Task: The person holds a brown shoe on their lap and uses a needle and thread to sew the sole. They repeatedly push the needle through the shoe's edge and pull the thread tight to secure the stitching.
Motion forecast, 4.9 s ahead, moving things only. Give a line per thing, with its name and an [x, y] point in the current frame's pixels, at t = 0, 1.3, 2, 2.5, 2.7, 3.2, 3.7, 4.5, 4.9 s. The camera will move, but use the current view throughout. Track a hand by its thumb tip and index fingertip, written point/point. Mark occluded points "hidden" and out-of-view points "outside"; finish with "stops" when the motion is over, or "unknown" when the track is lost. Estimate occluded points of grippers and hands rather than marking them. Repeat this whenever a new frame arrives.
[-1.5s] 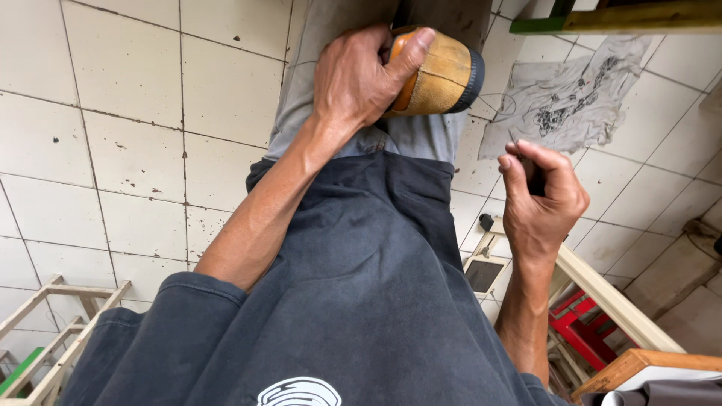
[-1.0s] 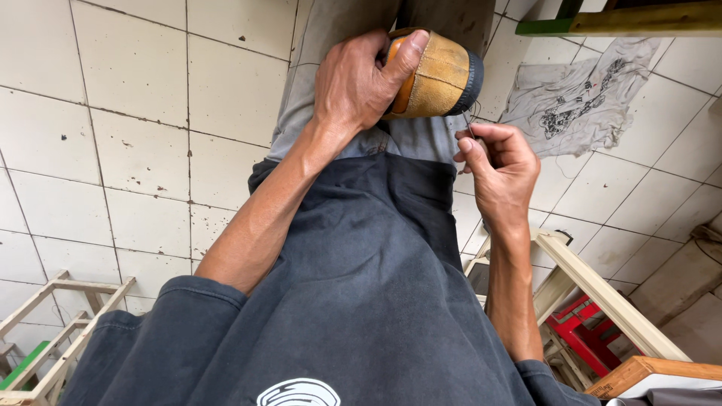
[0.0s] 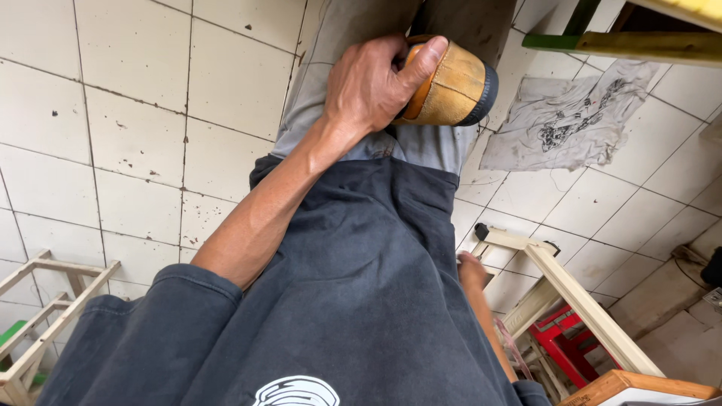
tan and orange shoe with black sole: [448, 82] [426, 94] [390, 79] [416, 97] [419, 94] [443, 85] [437, 88] [433, 89] [444, 102]
stitching awl with dark handle: hidden [541, 137] [464, 97] [499, 127] [553, 160] [513, 147] [513, 136] [518, 137] [528, 169]
thin dark sewing thread: [479, 141] [484, 124] [483, 125] [483, 126] [483, 126] [478, 124] hidden hidden hidden
left hand: [438, 45]/[399, 82] [320, 20]/[333, 33] unknown
right hand: [471, 256]/[471, 253] [497, 111]/[513, 119] [427, 70]/[444, 79] [462, 104]/[474, 111] [527, 142]/[540, 141] [493, 147]/[493, 122] [490, 132]/[485, 112] [493, 136]/[485, 119] [500, 160]/[499, 148]

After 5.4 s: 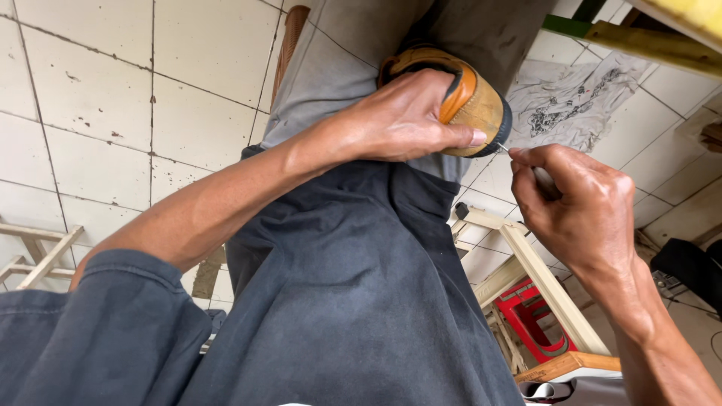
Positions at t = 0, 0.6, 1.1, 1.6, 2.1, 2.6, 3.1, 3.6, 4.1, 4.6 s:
tan and orange shoe with black sole: [467, 104] [453, 93] [452, 89] [452, 91] [452, 104] [457, 124] [457, 124] [458, 102] [460, 106] [454, 101]
stitching awl with dark handle: [539, 177] [515, 158] [510, 146] [496, 147] [509, 147] [519, 153] [521, 146] [520, 153] [519, 152] [497, 141]
left hand: [482, 137]/[441, 118] [461, 121]/[412, 116] [460, 118]/[412, 113] [464, 127]/[425, 122] [468, 149]/[446, 119] [374, 111]/[364, 109] [425, 98]/[430, 97] [423, 100]/[434, 109] [427, 108]/[440, 115] [448, 122]/[442, 116]
right hand: [525, 164]/[522, 167] [498, 151]/[491, 147] [489, 143]/[481, 135] [481, 139]/[480, 132] [489, 139]/[491, 132] [499, 145]/[500, 142] [497, 138]/[499, 134] [499, 141]/[502, 149] [499, 139]/[502, 148] [489, 145]/[499, 146]

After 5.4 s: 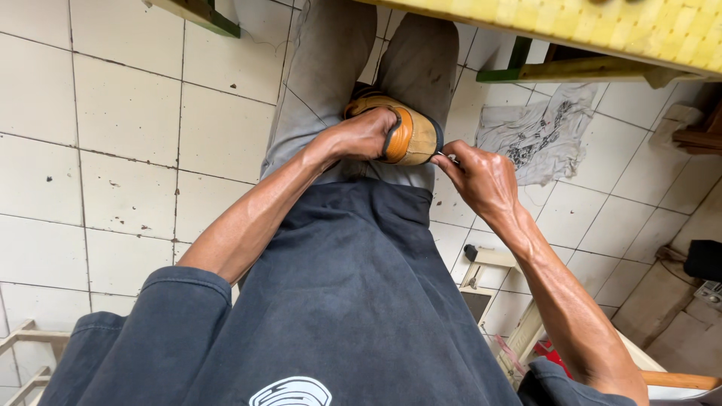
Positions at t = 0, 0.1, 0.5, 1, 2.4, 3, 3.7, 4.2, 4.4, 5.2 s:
tan and orange shoe with black sole: [406, 133] [406, 134] [400, 129] [389, 127] [402, 127] [402, 128] [403, 128] [402, 128] [402, 127] [379, 125]
stitching awl with dark handle: [450, 159] [450, 158] [451, 162] [438, 174] [439, 167] [438, 166] [438, 164] [438, 164] [439, 163] [426, 154]
thin dark sewing thread: hidden hidden hidden [352, 135] [435, 147] [434, 146] [434, 145] [434, 145] [435, 144] hidden
left hand: [411, 159]/[403, 160] [410, 157]/[403, 159] [378, 141]/[383, 143] [326, 91]/[322, 112] [395, 111]/[367, 130] [397, 112]/[367, 134] [398, 113]/[369, 134] [398, 113]/[370, 134] [398, 113]/[370, 134] [366, 110]/[338, 129]
right hand: [437, 159]/[446, 155] [437, 157]/[446, 153] [432, 156]/[444, 157] [416, 171]/[428, 170] [438, 165]/[438, 159] [438, 163]/[437, 157] [438, 162]/[437, 156] [438, 162]/[436, 156] [438, 162]/[437, 157] [392, 159]/[414, 112]

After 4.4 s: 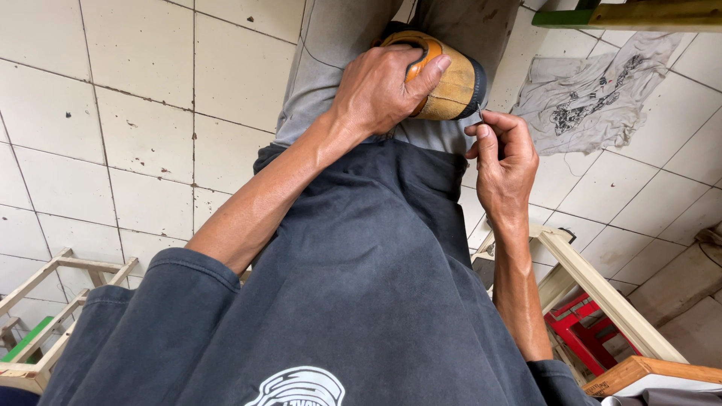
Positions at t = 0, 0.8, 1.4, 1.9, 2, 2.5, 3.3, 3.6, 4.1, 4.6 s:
tan and orange shoe with black sole: [446, 79] [417, 75] [394, 75] [414, 79] [408, 79] [417, 78] [422, 72] stops
stitching awl with dark handle: [485, 127] [471, 116] [453, 112] [474, 97] [465, 97] [473, 102] [497, 139] [493, 133] stops
thin dark sewing thread: [483, 103] hidden hidden hidden hidden [253, 46] hidden hidden hidden hidden
left hand: [444, 62]/[405, 87] [405, 56]/[367, 79] [352, 24]/[323, 64] [367, 70]/[366, 75] [355, 70]/[366, 74] [221, 32]/[208, 27] [439, 99]/[433, 85] [432, 94]/[427, 85] [433, 96]/[426, 86] [442, 97]/[432, 85]
right hand: [484, 127]/[483, 119] [429, 119]/[464, 61] [409, 119]/[437, 63] [431, 124]/[454, 47] [420, 124]/[437, 53] [428, 128]/[448, 61] [478, 139]/[476, 110] [474, 130]/[469, 107] stops

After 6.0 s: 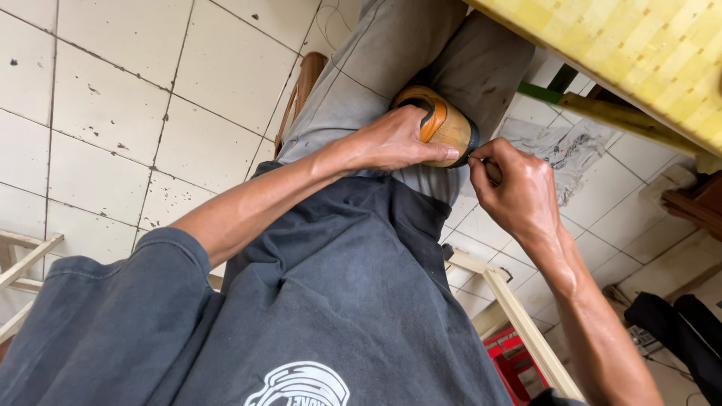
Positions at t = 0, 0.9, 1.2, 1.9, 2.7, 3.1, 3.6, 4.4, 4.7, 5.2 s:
tan and orange shoe with black sole: [442, 126] [441, 136] [439, 130] [439, 139] [458, 165] [450, 143] [451, 139] [450, 139] [452, 143] [454, 148]
stitching awl with dark handle: [491, 170] [476, 185] [475, 171] [490, 184] [502, 198] [500, 192] [499, 191] [497, 194] [484, 183] [486, 186]
left hand: [449, 154]/[433, 152] [449, 172]/[435, 164] [448, 161]/[429, 153] [443, 171]/[427, 157] [411, 125]/[420, 134] [440, 145]/[440, 149] [430, 145]/[438, 152] [427, 154]/[432, 151] [421, 153]/[426, 155] [421, 152]/[428, 158]
right hand: [475, 163]/[476, 155] [468, 193]/[474, 182] [476, 166]/[475, 167] [469, 176]/[474, 164] [480, 194]/[489, 182] [480, 189]/[489, 178] [480, 187]/[488, 177] [475, 186]/[487, 178] [475, 185]/[485, 189] [472, 185]/[485, 185]

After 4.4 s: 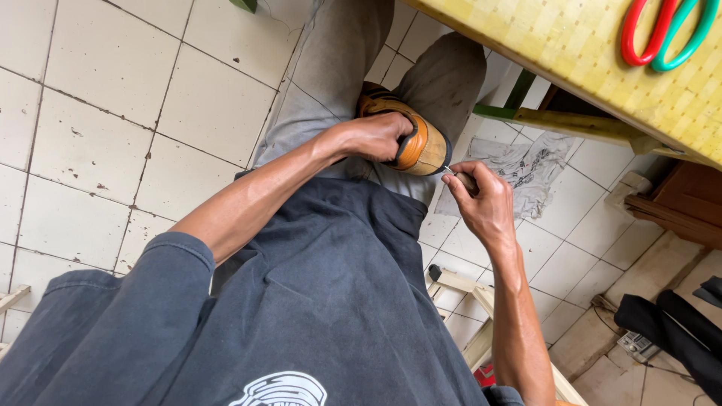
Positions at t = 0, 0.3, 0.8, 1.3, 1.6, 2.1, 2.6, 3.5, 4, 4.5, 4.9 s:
tan and orange shoe with black sole: [417, 141] [420, 142] [421, 144] [419, 141] [405, 135] [410, 135] [405, 132] stops
stitching awl with dark handle: [464, 180] [451, 174] [454, 178] [470, 183] [456, 191] [446, 181] [470, 206] [449, 198] [463, 206] [466, 298] [461, 216]
thin dark sewing thread: hidden hidden hidden hidden [371, 149] [409, 156] [446, 164] [436, 169] [443, 176] [335, 134] [442, 185]
left hand: [399, 157]/[403, 155] [393, 154]/[398, 157] [392, 152]/[399, 158] [397, 154]/[395, 155] [369, 137]/[364, 146] [408, 126]/[383, 149] [397, 117]/[361, 126] [364, 88]/[337, 116] [357, 91]/[334, 115] [326, 127]/[304, 132] [341, 64]/[349, 85]
right hand: [443, 175]/[453, 168] [444, 176]/[453, 179] [441, 178]/[453, 177] [448, 173]/[457, 160] [441, 179]/[451, 160] [431, 170]/[439, 150] [468, 189]/[465, 171] [432, 187]/[440, 178] [449, 195]/[460, 191] [469, 284]/[471, 281] [456, 202]/[455, 197]

